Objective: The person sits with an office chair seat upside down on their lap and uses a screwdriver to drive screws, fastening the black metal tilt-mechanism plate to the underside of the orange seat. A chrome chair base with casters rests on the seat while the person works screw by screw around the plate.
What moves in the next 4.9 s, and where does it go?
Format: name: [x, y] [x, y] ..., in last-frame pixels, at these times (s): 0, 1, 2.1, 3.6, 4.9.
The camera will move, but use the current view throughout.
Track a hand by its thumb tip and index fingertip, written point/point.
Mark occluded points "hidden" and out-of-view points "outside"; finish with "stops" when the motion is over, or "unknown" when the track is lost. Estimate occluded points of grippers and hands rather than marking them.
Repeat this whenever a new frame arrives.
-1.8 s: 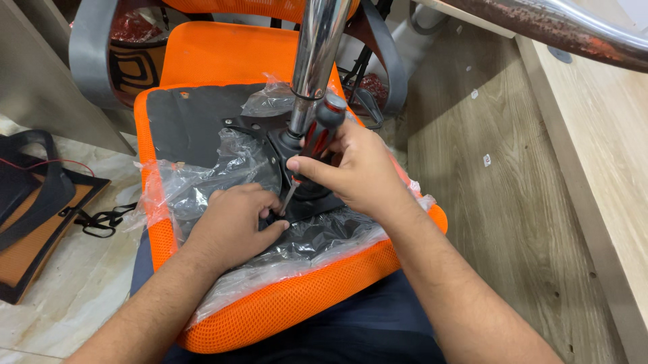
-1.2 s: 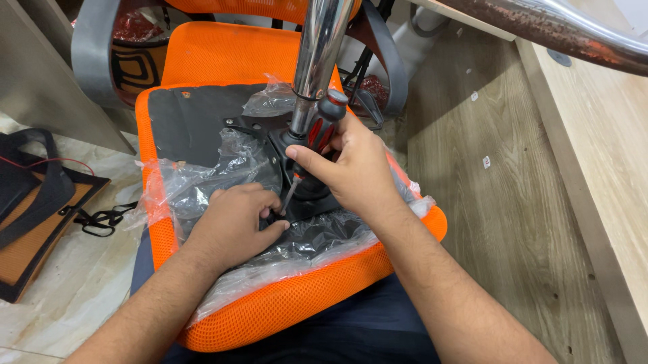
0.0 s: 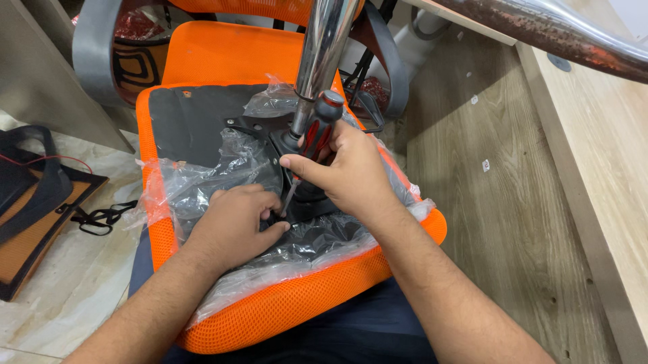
red and black screwdriver: [312, 147] [300, 152] [298, 152] [322, 159] [306, 154]
right hand: [285, 161]/[306, 143] [307, 176]/[285, 136] [291, 179]/[284, 160] [296, 172]/[316, 170] [284, 174]/[307, 159]

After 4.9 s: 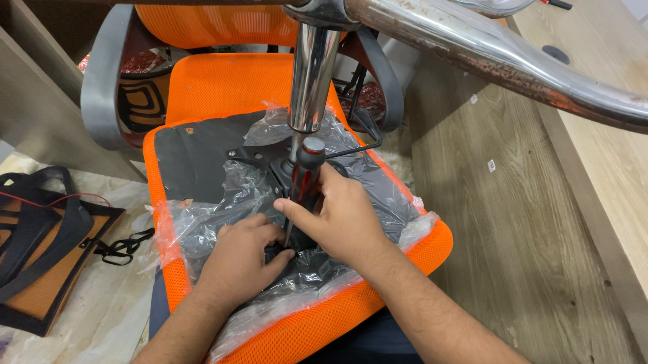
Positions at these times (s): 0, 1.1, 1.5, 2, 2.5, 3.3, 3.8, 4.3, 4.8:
red and black screwdriver: [302, 186] [307, 193] [321, 199] [315, 189] [305, 192] [310, 196] [304, 191] [308, 199] [316, 193]
right hand: [282, 209]/[304, 189] [293, 215]/[282, 196] [290, 215]/[305, 209] [288, 209]/[303, 208] [278, 221]/[297, 204] [278, 217]/[299, 210] [284, 222]/[300, 208] [288, 226]/[278, 207] [289, 220]/[300, 217]

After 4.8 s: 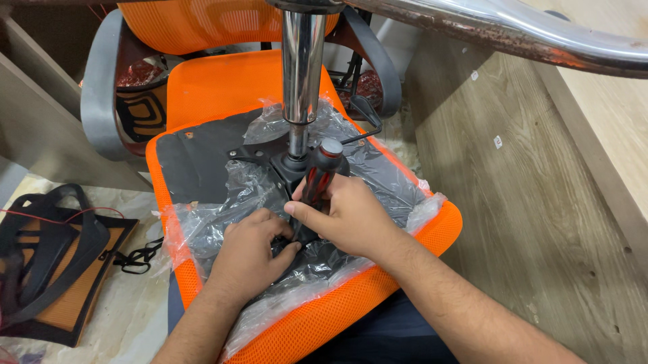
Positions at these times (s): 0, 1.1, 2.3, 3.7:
red and black screwdriver: [316, 184] [316, 194] [321, 210] [327, 215]
right hand: [292, 212]/[303, 209] [298, 222]/[299, 207] [301, 235]/[294, 224] [304, 242]/[300, 226]

